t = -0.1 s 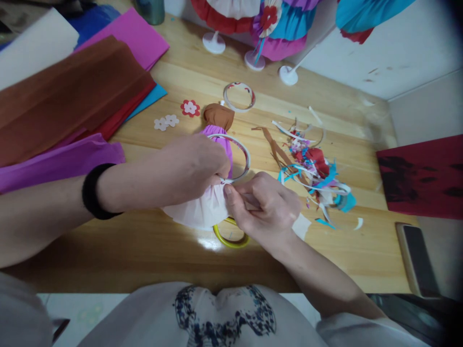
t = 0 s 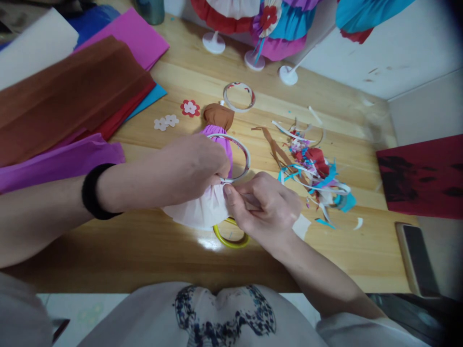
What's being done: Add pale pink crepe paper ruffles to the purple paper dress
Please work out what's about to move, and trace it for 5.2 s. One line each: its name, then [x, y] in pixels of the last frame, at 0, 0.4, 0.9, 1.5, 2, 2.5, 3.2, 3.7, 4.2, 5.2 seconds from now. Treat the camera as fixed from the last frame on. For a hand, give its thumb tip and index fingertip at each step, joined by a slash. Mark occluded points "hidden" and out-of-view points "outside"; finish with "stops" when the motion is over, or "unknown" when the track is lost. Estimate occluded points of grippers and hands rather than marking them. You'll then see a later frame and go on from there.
right hand: [230, 186]/[238, 203] [230, 185]/[239, 203] [230, 184]/[238, 199] [231, 188]/[233, 198] [230, 185]/[237, 194] [229, 183]/[239, 195] [238, 184]/[245, 197] [234, 183]/[239, 193] [233, 185]/[235, 194] [228, 187]/[233, 199]

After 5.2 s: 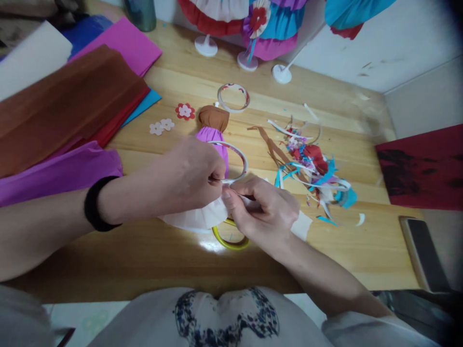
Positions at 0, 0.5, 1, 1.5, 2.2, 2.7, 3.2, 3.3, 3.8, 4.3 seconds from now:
left hand: [208, 175]/[200, 185] [204, 174]/[197, 185] [208, 172]/[197, 185] [208, 170]/[198, 185] [213, 171]/[201, 184] [211, 174]/[202, 185] [215, 176]/[202, 187] [218, 178]/[200, 188] [212, 174]/[199, 185] [213, 171]/[198, 183]
right hand: [225, 189]/[230, 201] [222, 191]/[232, 204] [225, 193]/[222, 199] [223, 190]/[223, 196] [223, 188]/[228, 199] [226, 183]/[230, 196] [226, 181]/[232, 195] [226, 181]/[233, 195] [234, 184]/[237, 195] [229, 189]/[226, 194]

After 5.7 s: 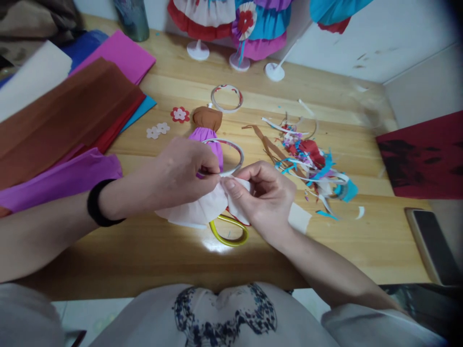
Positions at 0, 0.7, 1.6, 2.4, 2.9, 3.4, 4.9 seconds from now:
right hand: [224, 180]/[234, 186] [230, 178]/[233, 185] [221, 175]/[241, 179] [225, 183]/[232, 189] [224, 185]/[223, 191] [222, 183]/[228, 190] [228, 182]/[232, 189]

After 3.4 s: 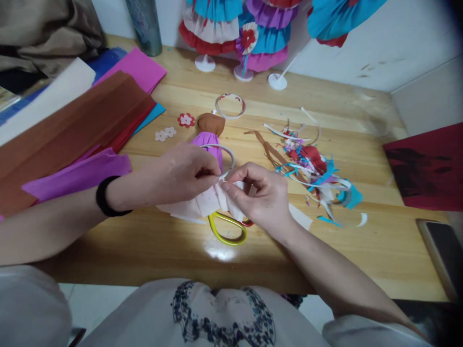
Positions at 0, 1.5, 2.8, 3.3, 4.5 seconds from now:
right hand: [222, 182]/[228, 189] [228, 182]/[231, 188] [227, 184]/[222, 193] [226, 185]/[225, 196] [218, 180]/[241, 178]

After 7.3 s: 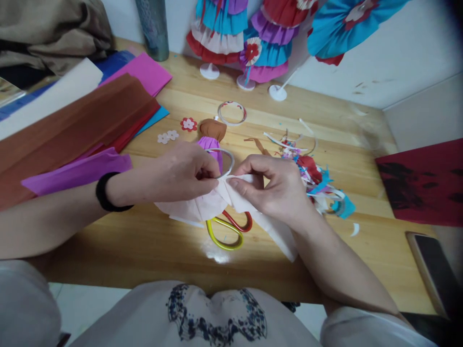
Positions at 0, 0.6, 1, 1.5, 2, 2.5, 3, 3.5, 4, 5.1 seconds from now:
pale pink crepe paper strip: [216, 198] [216, 199] [217, 198] [222, 199] [225, 200] [224, 192] [223, 197] [220, 189] [222, 192] [220, 195]
thin white tape roll: [218, 163] [218, 163] [219, 164] [217, 166] [224, 167] [234, 157] [236, 162] [228, 157] [231, 160] [231, 161]
left hand: [204, 180]/[195, 187] [205, 181]/[195, 187] [205, 181]/[194, 185] [210, 181]/[194, 192] [214, 183]/[207, 196] [229, 166]/[228, 171] [231, 174]/[213, 189] [222, 164]/[209, 181] [225, 171]/[210, 187] [225, 172]/[211, 187]
right hand: [229, 180]/[236, 186] [230, 183]/[233, 191] [228, 178]/[233, 184] [219, 185]/[241, 181] [230, 187]/[230, 175] [234, 175]/[240, 173] [226, 179]/[230, 157] [232, 183]/[232, 150] [233, 175]/[244, 183] [230, 180]/[232, 188]

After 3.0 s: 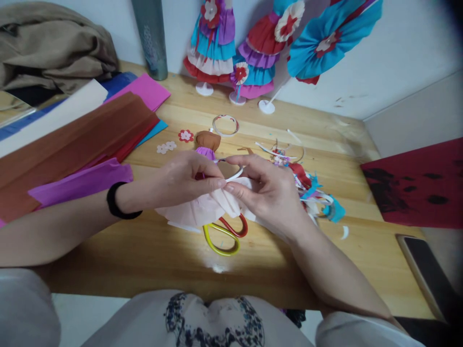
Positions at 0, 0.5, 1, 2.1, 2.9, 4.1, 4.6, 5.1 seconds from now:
left hand: [224, 181]/[208, 195] [216, 172]/[205, 188] [219, 179]/[206, 193] [220, 180]/[207, 194] [222, 181]/[198, 193] [223, 182]/[195, 191] [223, 179]/[202, 193] [222, 175]/[209, 190]
right hand: [220, 186]/[224, 166] [226, 189]/[225, 159] [226, 182]/[237, 189] [224, 187]/[226, 194] [224, 183]/[231, 190] [224, 184]/[234, 188] [225, 180]/[242, 189] [225, 184]/[242, 194]

